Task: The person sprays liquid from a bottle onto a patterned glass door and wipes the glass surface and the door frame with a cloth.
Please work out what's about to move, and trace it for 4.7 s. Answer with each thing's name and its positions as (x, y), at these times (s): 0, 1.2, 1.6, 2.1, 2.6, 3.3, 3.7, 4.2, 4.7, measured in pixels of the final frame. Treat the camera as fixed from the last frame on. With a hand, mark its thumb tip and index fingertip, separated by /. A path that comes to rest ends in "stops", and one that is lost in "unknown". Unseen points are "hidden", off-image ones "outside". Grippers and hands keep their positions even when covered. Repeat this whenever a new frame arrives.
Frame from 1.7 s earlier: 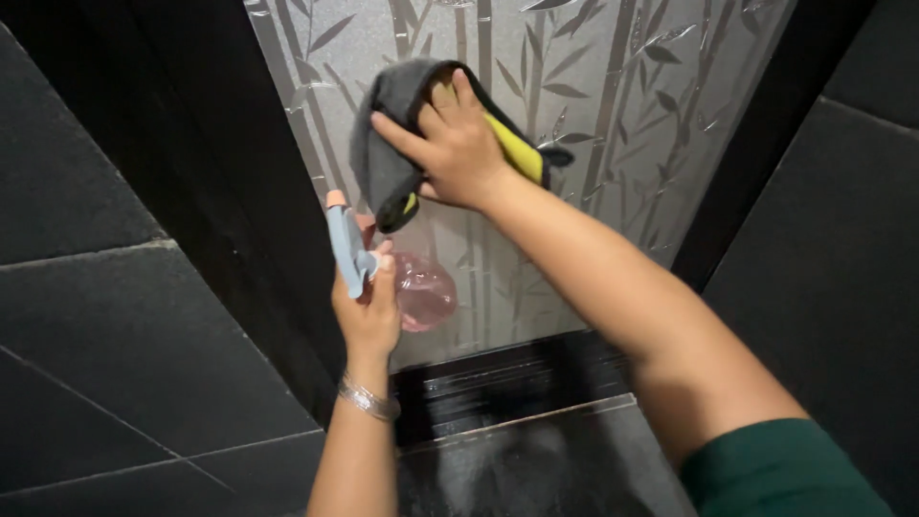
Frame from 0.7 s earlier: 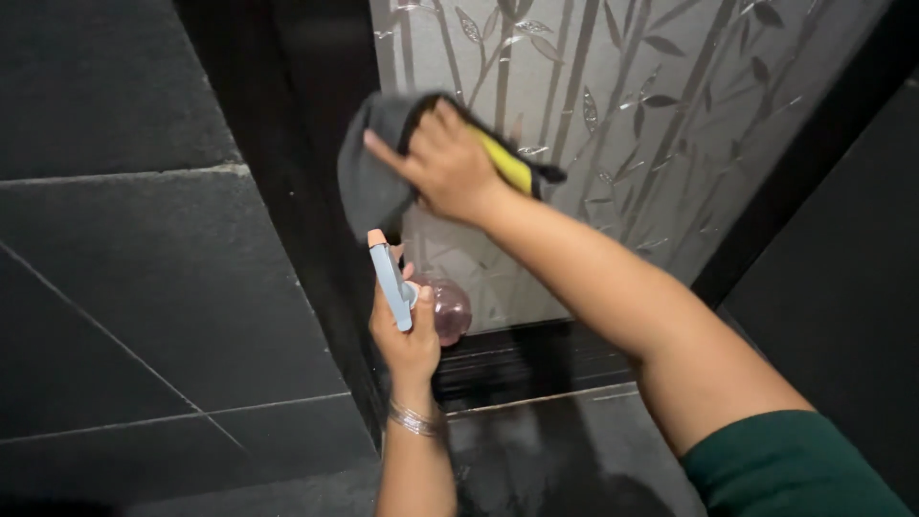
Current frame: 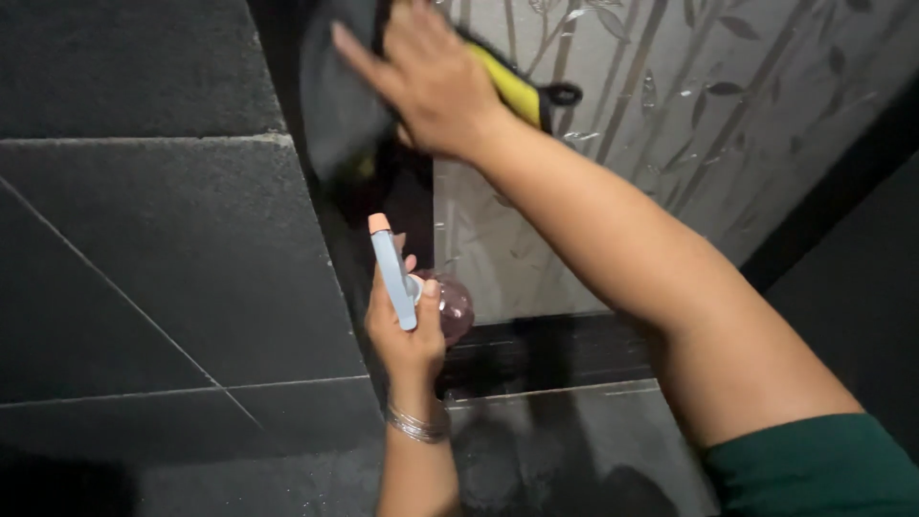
pink spray bottle with blue-grey trigger head: (437, 300) (395, 317) (403, 318) (442, 329) (499, 316) (517, 306) (554, 305) (583, 266) (651, 256)
grey and yellow cleaning cloth: (402, 86) (378, 166) (399, 227) (475, 148) (489, 227) (561, 163) (587, 245) (650, 139) (714, 174)
left hand: (432, 281)/(395, 243) (386, 286)/(357, 245) (397, 289)/(365, 252) (434, 293)/(404, 251) (494, 290)/(462, 247) (513, 284)/(484, 241) (550, 277)/(525, 239) (576, 251)/(562, 216) (652, 242)/(622, 207)
right hand: (399, 108)/(346, 42) (369, 184)/(318, 160) (384, 249)/(352, 227) (461, 169)/(415, 134) (477, 252)/(462, 234) (552, 180)/(528, 138) (581, 255)/(565, 246) (636, 162)/(631, 113) (703, 184)/(674, 166)

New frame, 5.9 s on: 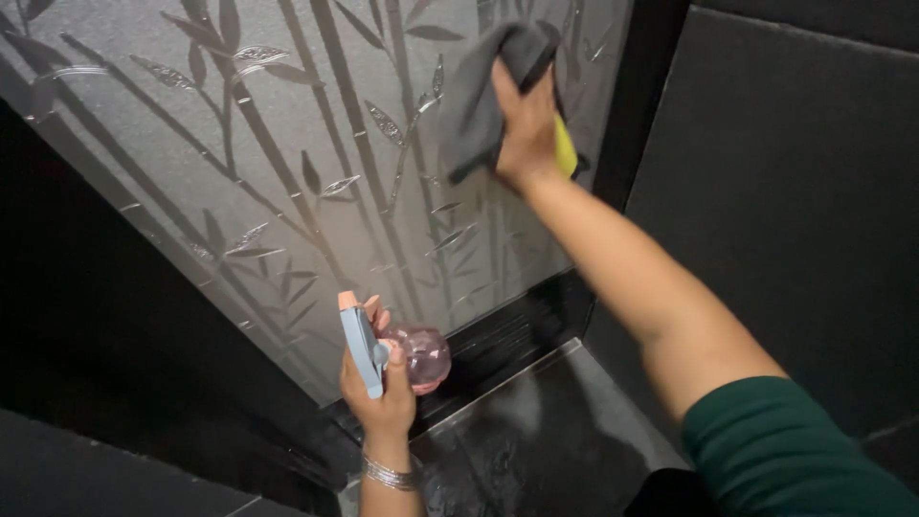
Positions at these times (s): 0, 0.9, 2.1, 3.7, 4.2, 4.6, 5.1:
pink spray bottle with blue-grey trigger head: (408, 356) (457, 94) (479, 63) (486, 66) (533, 83) (536, 83) (536, 90)
grey and yellow cleaning cloth: (505, 106) (509, 47) (525, 128) (574, 96) (571, 145) (566, 88) (575, 135)
left hand: (397, 341)/(366, 308) (453, 65)/(448, 50) (482, 31)/(480, 30) (486, 33)/(479, 30) (537, 54)/(529, 53) (539, 59)/(528, 57) (542, 64)/(531, 60)
right hand: (474, 123)/(488, 67) (496, 57)/(499, 22) (521, 133)/(521, 104) (573, 84)/(562, 74) (551, 138)/(555, 129) (550, 91)/(554, 81) (549, 129)/(553, 122)

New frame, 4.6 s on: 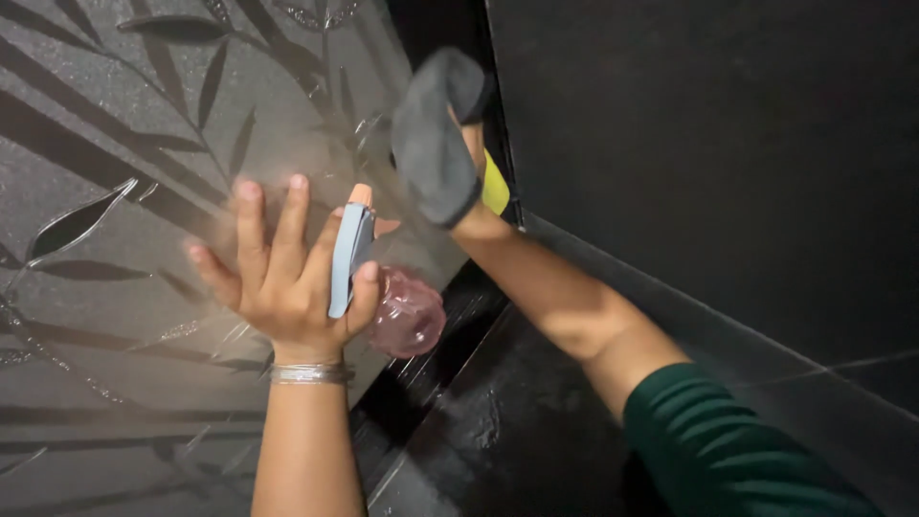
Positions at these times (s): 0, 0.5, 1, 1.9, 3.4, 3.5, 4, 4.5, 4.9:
pink spray bottle with blue-grey trigger head: (389, 297) (395, 303) (398, 299) (405, 297) (404, 315) (408, 325) (412, 376) (394, 404) (362, 434)
grey and yellow cleaning cloth: (445, 141) (490, 193) (478, 165) (474, 205) (444, 206) (447, 230) (435, 237) (433, 297) (407, 223)
left hand: (369, 253)/(343, 208) (382, 250)/(352, 205) (385, 249)/(354, 206) (389, 244)/(353, 200) (392, 261)/(367, 211) (399, 274)/(376, 227) (394, 335)/(372, 288) (376, 364)/(349, 319) (329, 401)/(288, 355)
right hand: (419, 162)/(417, 132) (443, 199)/(445, 178) (443, 177)/(444, 156) (432, 229)/(428, 214) (394, 206)/(399, 167) (397, 238)/(408, 195) (386, 267)/(385, 238) (424, 314)/(405, 288) (382, 230)/(379, 201)

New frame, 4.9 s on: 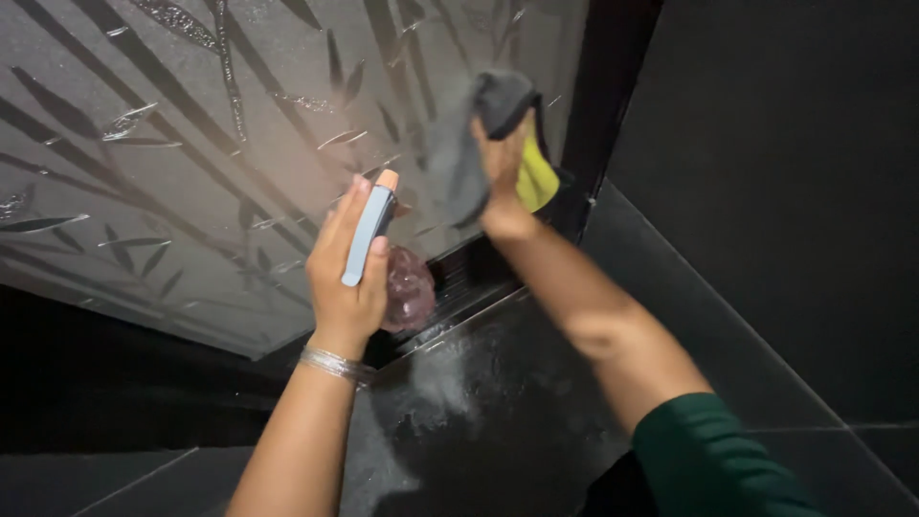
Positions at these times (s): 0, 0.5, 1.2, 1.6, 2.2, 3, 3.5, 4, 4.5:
pink spray bottle with blue-grey trigger head: (396, 277) (405, 324) (353, 333) (323, 372) (294, 360) (265, 364) (217, 390) (182, 400) (115, 455)
grey and yellow cleaning cloth: (488, 148) (478, 241) (428, 227) (472, 178) (400, 254) (349, 229) (383, 180) (348, 277) (318, 252)
left hand: (382, 234)/(364, 182) (366, 287)/(365, 250) (333, 322)/(320, 275) (300, 352)/(284, 298) (262, 349)/(270, 310) (237, 345)/(242, 314) (190, 374)/(204, 336) (151, 392)/(152, 349) (77, 442)/(57, 394)
right hand: (462, 145)/(473, 115) (470, 251)/(441, 238) (400, 249)/(375, 239) (471, 208)/(424, 179) (375, 279)/(365, 273) (336, 257)/(303, 247) (378, 208)/(323, 180) (330, 307)/(323, 298) (324, 283)/(261, 261)

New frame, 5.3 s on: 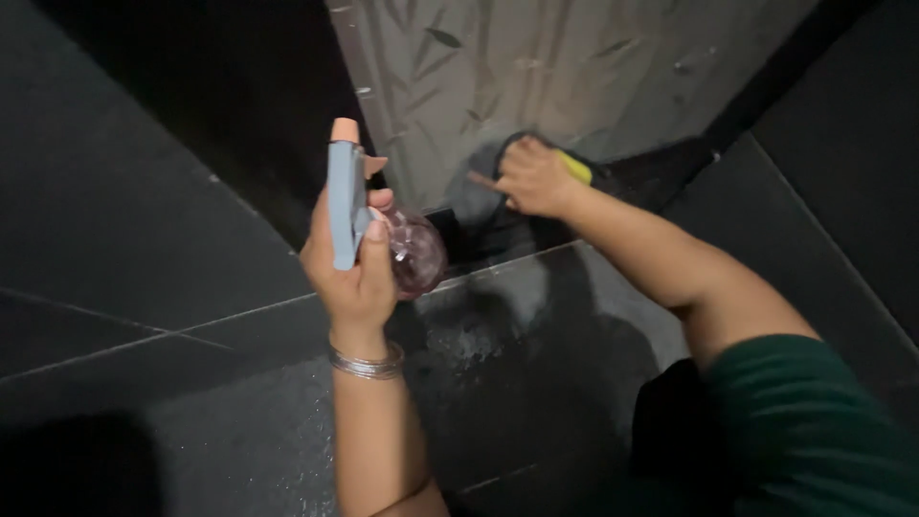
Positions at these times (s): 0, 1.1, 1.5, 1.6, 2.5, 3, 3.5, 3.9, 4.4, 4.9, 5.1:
pink spray bottle with blue-grey trigger head: (395, 241) (398, 241) (420, 245) (436, 240) (541, 216) (559, 233) (617, 224) (585, 255) (613, 242) (582, 239) (568, 249)
grey and yellow cleaning cloth: (514, 180) (455, 227) (493, 223) (476, 222) (523, 194) (620, 167) (571, 171) (596, 168) (631, 189) stops
left hand: (377, 213)/(350, 162) (383, 213)/(362, 164) (410, 210)/(394, 167) (427, 207)/(414, 165) (534, 192)/(526, 159) (549, 213)/(537, 184) (611, 204)/(590, 169) (579, 227)/(557, 178) (606, 218)/(592, 160) (570, 207)/(540, 163) (552, 218)/(522, 178)
right hand: (505, 200)/(480, 178) (448, 243)/(431, 239) (492, 241)/(487, 233) (457, 247)/(444, 233) (496, 200)/(506, 178) (589, 155)/(577, 160) (549, 167)/(568, 139) (570, 158)/(564, 162) (629, 156)/(604, 178) (639, 162)/(610, 180) (641, 162)/(611, 187)

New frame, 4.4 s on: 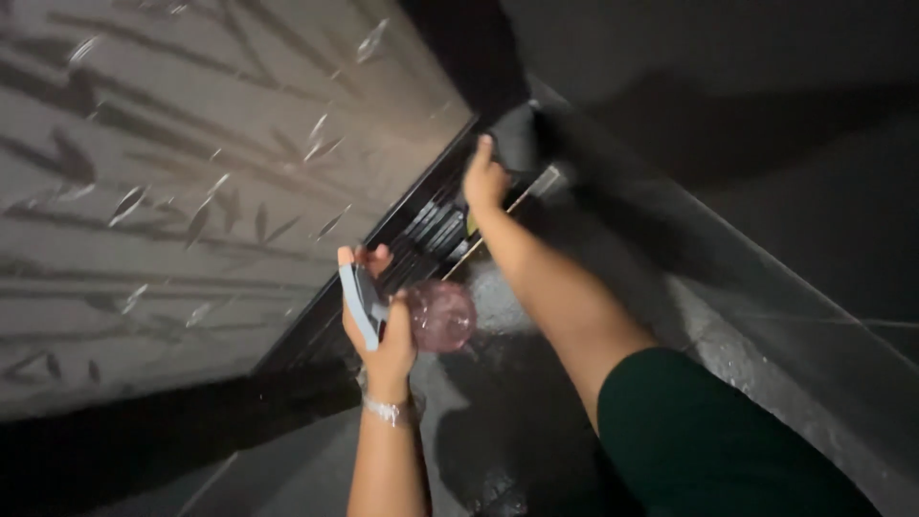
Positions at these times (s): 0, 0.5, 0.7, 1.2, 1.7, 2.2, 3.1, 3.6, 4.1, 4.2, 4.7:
pink spray bottle with blue-grey trigger head: (418, 313) (389, 325) (381, 341) (374, 409) (291, 385) (321, 364) (285, 404) (285, 361) (281, 357) (288, 353) (291, 339)
grey and yellow cleaning cloth: (507, 155) (508, 156) (517, 152) (494, 91) (314, 211) (444, 49) (488, 195) (261, 240) (458, 62) (468, 105) outside
left hand: (397, 295)/(348, 250) (357, 305)/(300, 286) (348, 324)/(292, 310) (334, 406)/(278, 384) (260, 382)/(210, 357) (333, 333)/(284, 306) (250, 398)/(176, 377) (269, 330)/(185, 325) (245, 337)/(179, 317) (244, 339)/(167, 332) (257, 329)/(157, 341)
right hand: (478, 131)/(479, 155) (493, 130)/(489, 152) (497, 126)/(495, 156) (448, 104)/(451, 92) (308, 230)/(265, 199) (375, 90)/(392, 55) (338, 148)/(325, 96) (265, 243)/(195, 233) (427, 39)/(434, 28) (442, 72)/(446, 60) outside

